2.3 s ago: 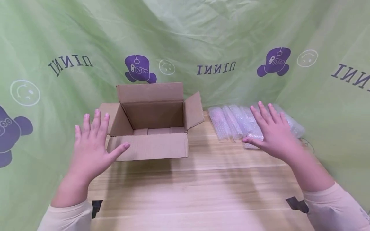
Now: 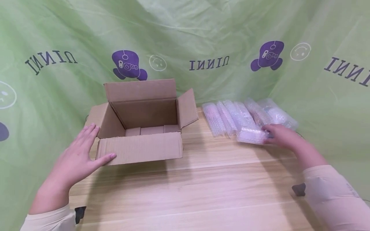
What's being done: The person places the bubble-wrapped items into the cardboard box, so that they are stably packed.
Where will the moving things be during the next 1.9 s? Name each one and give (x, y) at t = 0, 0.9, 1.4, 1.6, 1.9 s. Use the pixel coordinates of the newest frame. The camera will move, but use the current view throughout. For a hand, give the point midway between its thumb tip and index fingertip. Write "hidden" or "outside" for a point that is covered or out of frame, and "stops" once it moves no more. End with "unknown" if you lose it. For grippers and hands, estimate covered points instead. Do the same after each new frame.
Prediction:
bubble-wrapped blue item: (263, 136) (235, 95) (209, 77) (197, 71) (174, 68)
right hand: (263, 136) (236, 95) (210, 76) (197, 70) (174, 66)

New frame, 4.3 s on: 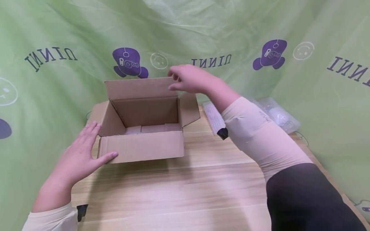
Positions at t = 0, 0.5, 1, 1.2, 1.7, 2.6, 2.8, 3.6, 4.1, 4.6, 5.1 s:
wide bubble-wrapped pink item: (214, 118) (214, 118) (214, 118) (214, 118) (214, 118) (211, 118) (210, 119) (221, 106) (215, 86) (186, 70) (152, 74)
right hand: (169, 82) (214, 77) (226, 91) (222, 100) (218, 111) (214, 122) (214, 123) (222, 102) (219, 83) (195, 69) (164, 73)

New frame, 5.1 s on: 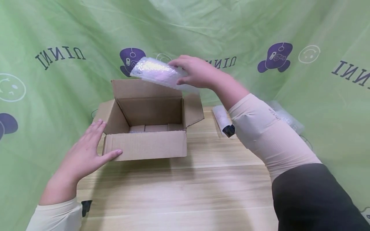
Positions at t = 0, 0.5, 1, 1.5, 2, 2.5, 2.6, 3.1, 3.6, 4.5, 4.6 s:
wide bubble-wrapped pink item: (164, 76) (150, 91) (150, 104) (157, 127) stops
right hand: (172, 74) (156, 88) (154, 101) (153, 104) (165, 89) (202, 76) (210, 78) (223, 101) (225, 115) (226, 120) (227, 119)

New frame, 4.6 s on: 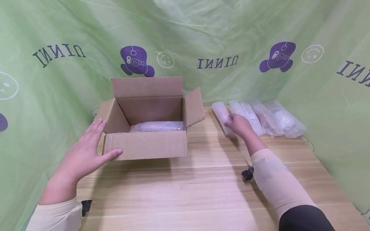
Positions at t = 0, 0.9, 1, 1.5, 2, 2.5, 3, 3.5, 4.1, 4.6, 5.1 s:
slim bubble-wrapped pink roll: (224, 119) (221, 86) (217, 80) (187, 71) (158, 77) (150, 94) (152, 105) (158, 119) stops
right hand: (228, 118) (227, 86) (225, 82) (197, 74) (170, 77) (158, 93) (158, 104) (160, 101) (202, 74) (234, 90) (245, 106)

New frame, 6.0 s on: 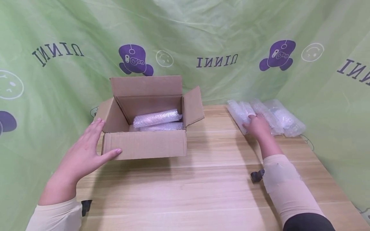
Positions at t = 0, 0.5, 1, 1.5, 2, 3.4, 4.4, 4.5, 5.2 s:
bubble-wrapped pale lavender item: (239, 117) (237, 113) (232, 103) (225, 83) (201, 68) (150, 109) (150, 129) hidden hidden
right hand: (248, 120) (247, 115) (244, 105) (241, 85) (219, 69) (165, 103) (165, 104) (166, 100) (228, 79)

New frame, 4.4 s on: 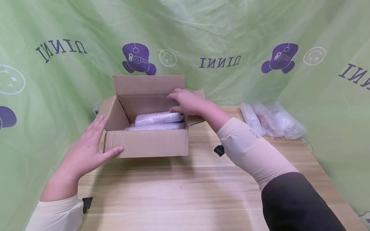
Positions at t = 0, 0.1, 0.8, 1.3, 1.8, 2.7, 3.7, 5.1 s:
bubble-wrapped white item: (252, 119) (252, 119) (252, 119) (252, 119) (254, 118) (250, 119) (242, 96) (155, 95)
right hand: (168, 104) (169, 99) (232, 80) (251, 103) (252, 117) (251, 123) (243, 95) (160, 93)

